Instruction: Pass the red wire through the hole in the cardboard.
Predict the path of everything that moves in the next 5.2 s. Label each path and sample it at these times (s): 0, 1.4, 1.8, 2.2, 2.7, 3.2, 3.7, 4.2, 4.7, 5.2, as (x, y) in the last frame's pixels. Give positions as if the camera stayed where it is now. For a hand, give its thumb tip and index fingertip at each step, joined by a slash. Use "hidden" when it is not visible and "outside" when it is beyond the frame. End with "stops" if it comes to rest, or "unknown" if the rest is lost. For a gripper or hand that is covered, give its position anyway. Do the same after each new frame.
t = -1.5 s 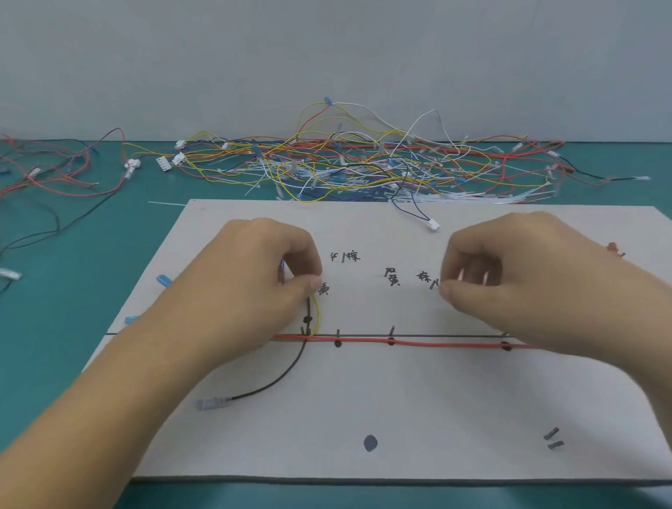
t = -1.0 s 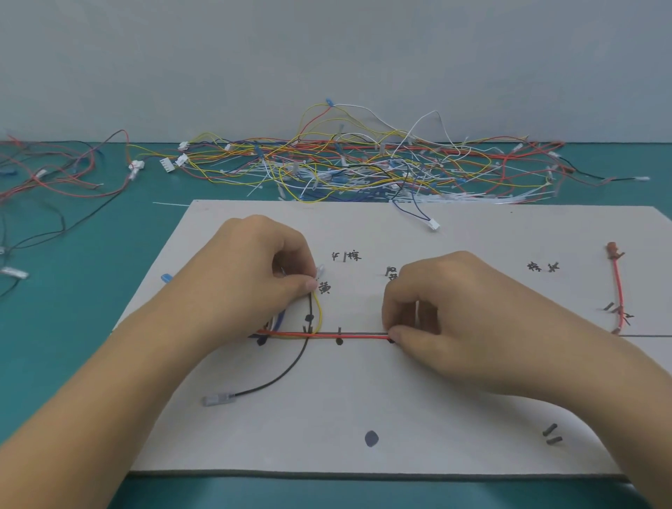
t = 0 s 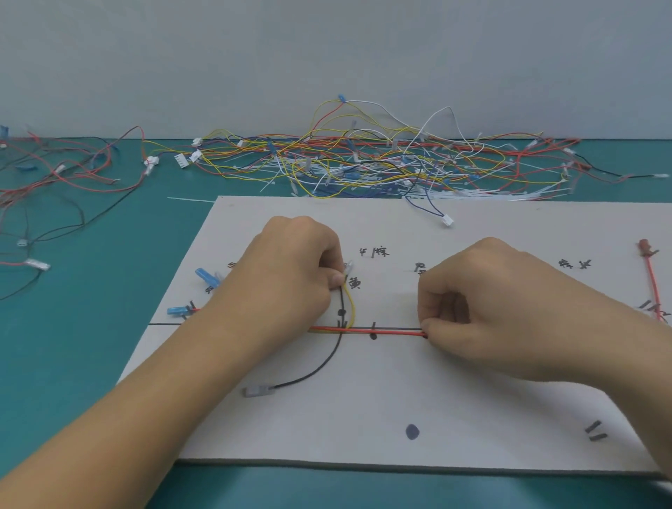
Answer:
left hand: (334, 269)/(336, 274) (235, 245)/(228, 249) (268, 225)/(267, 237) (309, 260)/(331, 238) (291, 248)/(313, 229) (266, 251)/(277, 261) (265, 250)/(280, 260) (241, 252)/(265, 251) (254, 254)/(267, 259) (253, 242)/(263, 250)
right hand: (432, 320)/(437, 327) (461, 328)/(452, 332) (453, 317)/(442, 323) (442, 317)/(446, 328) (437, 316)/(446, 330) (446, 298)/(449, 313) (446, 273)/(447, 290) (447, 281)/(444, 296) (449, 263)/(449, 279) (459, 253)/(457, 269)

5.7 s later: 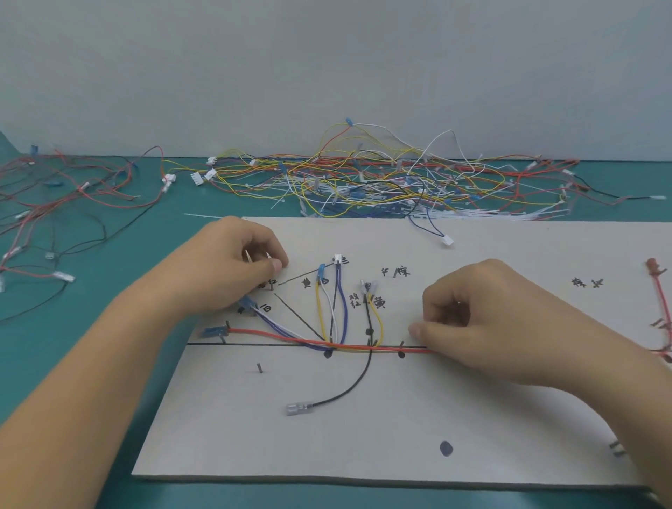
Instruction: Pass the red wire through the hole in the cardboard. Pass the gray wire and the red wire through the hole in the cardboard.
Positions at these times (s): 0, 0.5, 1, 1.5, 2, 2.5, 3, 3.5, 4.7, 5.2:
red and gray wire with blue connector: hidden hidden hidden hidden (346, 202) (427, 147) (512, 107) (467, 171) (439, 246) (234, 228)
tangle of red and dark wires: (74, 194) (74, 194) (74, 191) (37, 198) (86, 227) (91, 217) (66, 213) (73, 223) (85, 214) (117, 220)
left hand: (277, 260)/(286, 266) (255, 228)/(262, 224) (139, 238)/(141, 241) (196, 184)/(208, 173) (344, 174)/(350, 157) (261, 234)/(264, 219) (210, 195)/(209, 203) (225, 169)/(230, 160) (209, 176)/(221, 172) (252, 177)/(256, 163)
right hand: (414, 323)/(441, 334) (415, 330)/(439, 334) (413, 330)/(438, 334) (420, 320)/(431, 324) (318, 254)/(326, 234) (418, 96)/(413, 119) (570, 58)/(549, 62) (460, 95)/(443, 93) (396, 188)/(357, 188) (210, 245)/(251, 215)

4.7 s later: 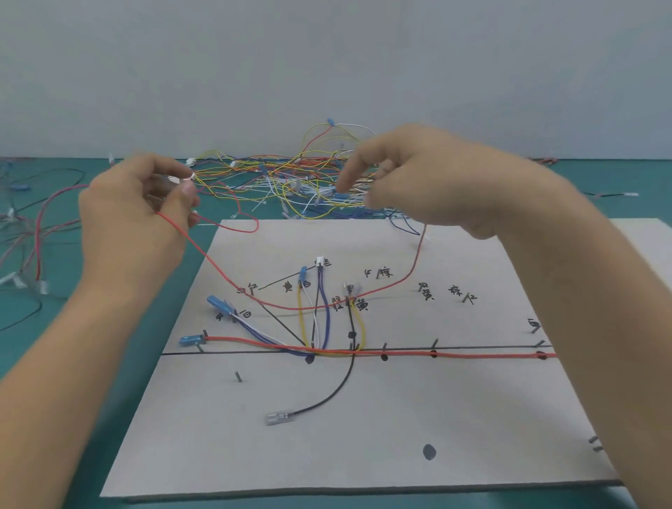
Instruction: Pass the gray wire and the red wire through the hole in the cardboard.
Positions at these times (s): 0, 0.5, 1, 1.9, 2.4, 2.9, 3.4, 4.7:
red and gray wire with blue connector: (420, 247) (207, 232) (232, 244) (340, 122) (382, 86) (492, 156) (277, 260) hidden
tangle of red and dark wires: (42, 220) (72, 228) (82, 235) (52, 238) (54, 234) (61, 240) (91, 256) hidden
left hand: (183, 179)/(195, 174) (226, 179)/(229, 164) (243, 212)/(257, 182) (252, 204)/(251, 202) (233, 205)/(239, 206) (216, 192)/(225, 200) (260, 183)/(269, 168) unknown
right hand: (376, 189)/(336, 189) (180, 251)/(225, 219) (228, 260)/(240, 232) (364, 121)/(371, 133) (394, 90)/(382, 101) (463, 51)/(482, 63) (268, 217)/(283, 228) unknown

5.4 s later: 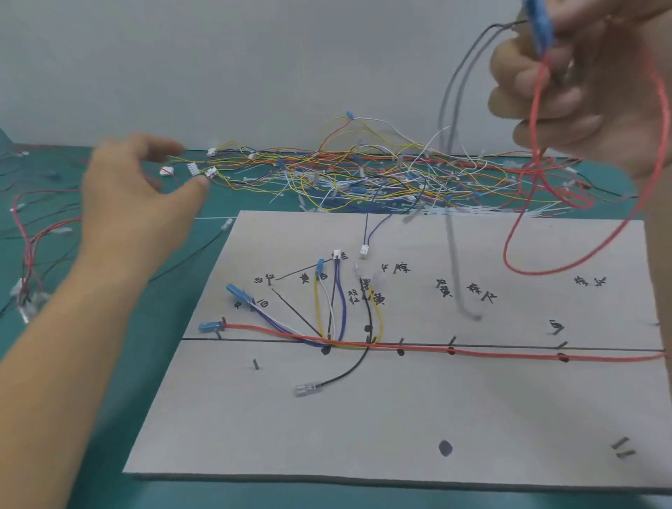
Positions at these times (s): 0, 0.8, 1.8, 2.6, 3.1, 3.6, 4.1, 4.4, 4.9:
red and gray wire with blue connector: hidden hidden (440, 281) (419, 327) hidden hidden hidden hidden (397, 375)

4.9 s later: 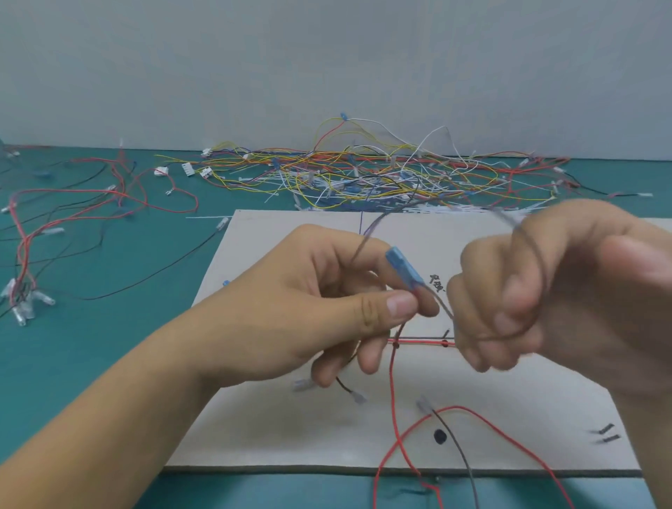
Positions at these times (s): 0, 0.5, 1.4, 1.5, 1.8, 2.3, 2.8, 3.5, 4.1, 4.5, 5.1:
red and gray wire with blue connector: (393, 362) (400, 363) (518, 308) (537, 308) (487, 367) (451, 437) (431, 435) (400, 410) stops
left hand: (412, 303)/(426, 315) (403, 298)/(414, 303) unknown
right hand: (521, 250)/(462, 285) (410, 280)/(398, 278) (463, 248)/(479, 254) (476, 244)/(498, 241) (402, 289)/(406, 297) (331, 350)/(326, 354) (338, 354)/(320, 360) (363, 354)/(356, 359) (365, 359)/(363, 367) (370, 368)/(379, 376) (361, 364)/(371, 369)

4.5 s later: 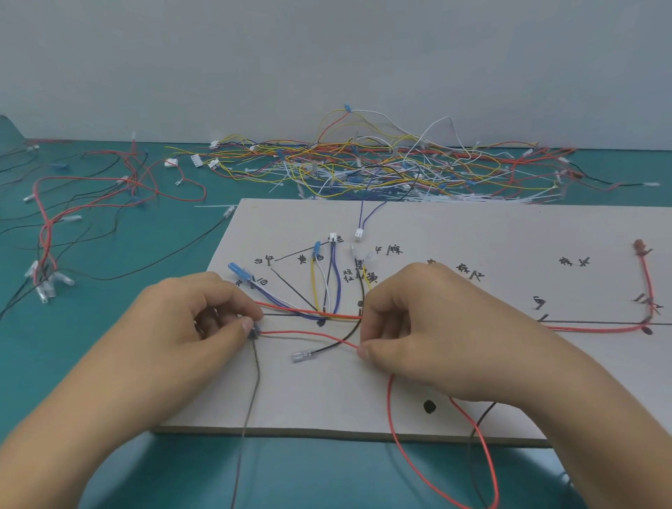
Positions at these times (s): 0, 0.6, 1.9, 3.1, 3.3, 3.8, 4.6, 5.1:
red and gray wire with blue connector: (391, 383) (390, 378) (390, 351) (409, 327) (401, 330) (383, 342) (380, 341) (373, 332)
left hand: (245, 325)/(263, 317) (351, 301)/(359, 308) (321, 302)/(324, 306) (356, 316)/(358, 313) (357, 315)/(363, 294) (365, 309)/(378, 292) (362, 322)/(348, 282) (331, 311)/(343, 282)
right hand: (364, 342)/(372, 350) (356, 339)/(365, 343) (371, 308)/(384, 318) (385, 284)/(391, 293) (404, 287)/(387, 282) (398, 267)/(395, 272) (371, 252)/(378, 265) (366, 254)/(373, 264)

